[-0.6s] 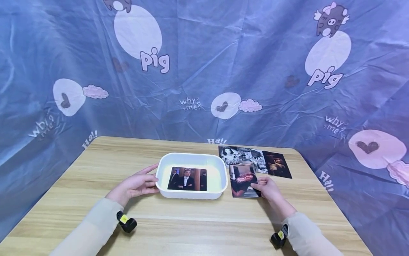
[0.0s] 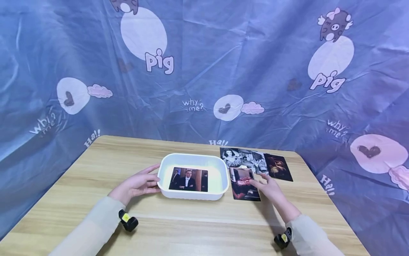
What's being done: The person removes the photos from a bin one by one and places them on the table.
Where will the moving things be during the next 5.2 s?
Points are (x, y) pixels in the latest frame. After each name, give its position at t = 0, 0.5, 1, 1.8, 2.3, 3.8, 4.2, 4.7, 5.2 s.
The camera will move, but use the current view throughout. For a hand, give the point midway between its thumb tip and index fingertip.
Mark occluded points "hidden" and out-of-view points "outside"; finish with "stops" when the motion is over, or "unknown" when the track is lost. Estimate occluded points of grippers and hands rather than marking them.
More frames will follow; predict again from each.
photo of a man in a dark suit: (189, 179) (189, 179) (189, 179) (189, 179) (191, 179) (203, 160) (230, 153) (259, 171) (262, 180)
right hand: (260, 178) (234, 154) (199, 163) (196, 179) (199, 180) (217, 157) (246, 154) (273, 175) (277, 184)

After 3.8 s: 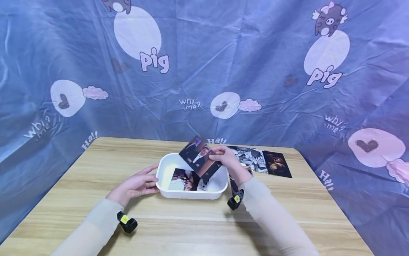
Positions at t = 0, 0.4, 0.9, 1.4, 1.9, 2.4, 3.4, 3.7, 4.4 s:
photo of a man in a dark suit: (201, 159) (228, 151) (257, 168) (261, 177) stops
right hand: (215, 156) (243, 152) (271, 172) (276, 181) (279, 183) (271, 163) (203, 160) (198, 169) (199, 180)

